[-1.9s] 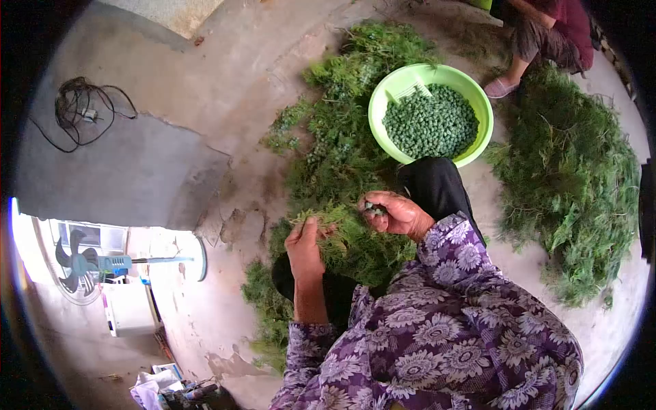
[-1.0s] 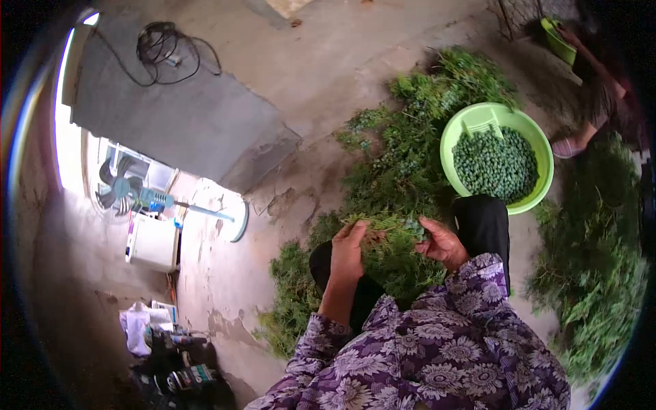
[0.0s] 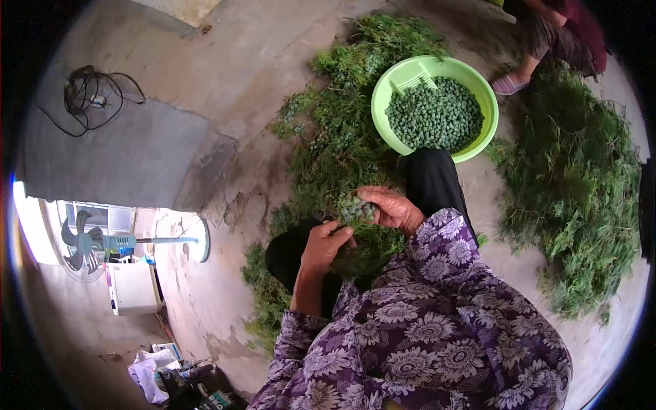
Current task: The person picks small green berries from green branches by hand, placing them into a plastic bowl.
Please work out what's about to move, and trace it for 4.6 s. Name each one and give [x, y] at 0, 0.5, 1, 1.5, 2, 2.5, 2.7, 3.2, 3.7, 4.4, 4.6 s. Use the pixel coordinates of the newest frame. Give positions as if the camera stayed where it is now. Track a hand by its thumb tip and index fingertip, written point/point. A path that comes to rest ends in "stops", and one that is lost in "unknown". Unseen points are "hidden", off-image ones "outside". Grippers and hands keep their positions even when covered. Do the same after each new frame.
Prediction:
green cypress sprig with berries: [350, 215] [329, 208] [334, 209] [340, 209] [336, 208] [330, 201] [338, 203] [342, 210] [338, 209] [339, 214] [339, 208]
small handful of green berries: hidden [368, 210] [370, 194] [372, 178] [373, 163] hidden hidden hidden hidden hidden hidden
left hand: [351, 229]/[353, 233] [329, 220]/[333, 223] [334, 220]/[338, 223] [334, 220]/[336, 226] [325, 219]/[329, 226] [318, 215]/[322, 218] [326, 214]/[330, 218] [336, 222]/[334, 219] [340, 216]/[337, 221] [334, 220]/[335, 225] [341, 220]/[339, 225]
right hand: [362, 193]/[355, 198] [360, 192]/[350, 200] [355, 205]/[345, 200] [354, 208]/[350, 204] [377, 152]/[370, 156] [412, 116]/[404, 117] [372, 153]/[367, 162] [347, 190]/[342, 186] [349, 201]/[344, 192] stops

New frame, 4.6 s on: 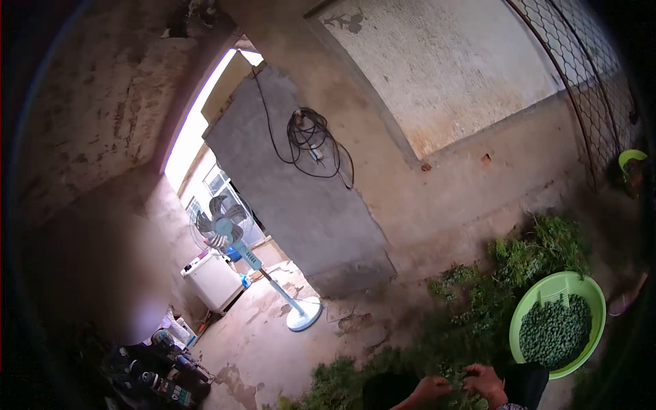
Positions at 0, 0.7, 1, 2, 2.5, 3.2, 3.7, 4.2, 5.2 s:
right hand: [466, 381]/[466, 374] [471, 375]/[469, 368] [469, 380]/[469, 372] [465, 383]/[464, 378] [484, 367]/[483, 361] [478, 371]/[473, 366] [479, 372]/[476, 371] stops

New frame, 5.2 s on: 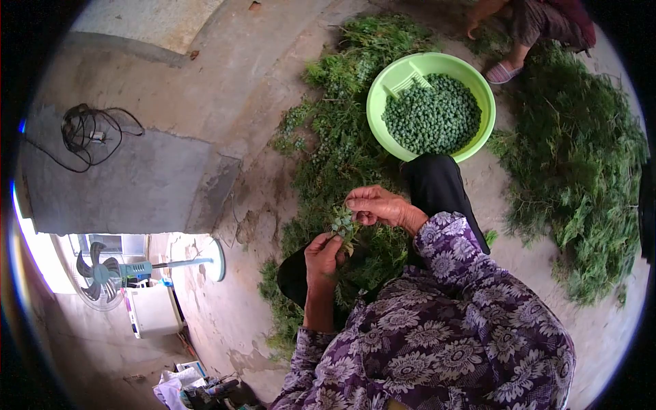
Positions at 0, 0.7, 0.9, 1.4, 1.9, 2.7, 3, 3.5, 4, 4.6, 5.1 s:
green cypress sprig with berries: [343, 228] [342, 230] [335, 230] [339, 230] [339, 231] [321, 232] [328, 233] [340, 227] [343, 232] [346, 232] [338, 228]
left hand: [338, 235]/[338, 235] [329, 239]/[337, 243] [322, 240]/[334, 242] [332, 236]/[341, 241] [332, 238]/[345, 238] [316, 239]/[328, 238] [324, 237]/[334, 239] [335, 234]/[337, 236] [336, 236]/[338, 239] [342, 232]/[344, 237] [333, 234]/[336, 237]
right hand: [350, 206]/[348, 209] [360, 192]/[359, 193] [354, 204]/[349, 202] [351, 215]/[340, 209] [349, 219]/[335, 214] [351, 204]/[348, 207] [349, 206]/[345, 210] [350, 205]/[351, 207] [344, 216]/[346, 212] [341, 220]/[343, 216] [349, 209]/[350, 213]

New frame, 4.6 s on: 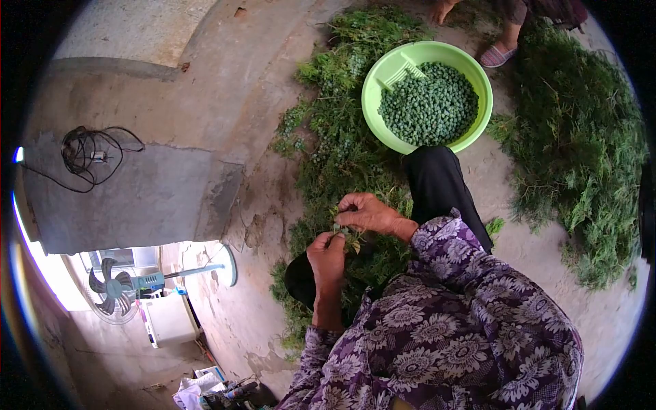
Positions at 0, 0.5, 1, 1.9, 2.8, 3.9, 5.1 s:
green cypress sprig with berries: [344, 233] [336, 229] [339, 230] [337, 239] [279, 264] [253, 298] hidden
small handful of green berries: hidden [362, 221] [358, 226] [350, 226] hidden hidden hidden
left hand: [340, 233]/[342, 237] [332, 236]/[335, 238] [334, 234]/[336, 235] [342, 241]/[339, 241] [268, 253]/[268, 249] [269, 267]/[261, 263] [237, 199]/[245, 195]
right hand: [338, 221]/[341, 216] [345, 210]/[347, 214] [343, 219]/[341, 221] [345, 239]/[340, 228] [375, 74]/[390, 55] [385, 124]/[393, 128] [360, 206]/[361, 205]

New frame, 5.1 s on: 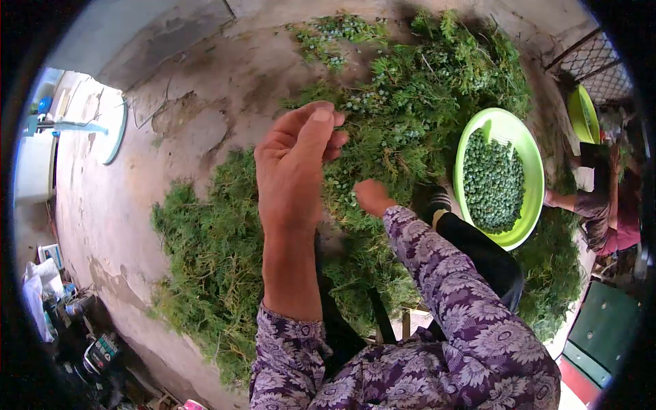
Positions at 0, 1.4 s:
small green berry sprig: [348, 197] [399, 175]
left hand: [322, 109]/[329, 108] [405, 152]/[392, 137]
right hand: [362, 195]/[361, 194] [401, 214]/[396, 199]

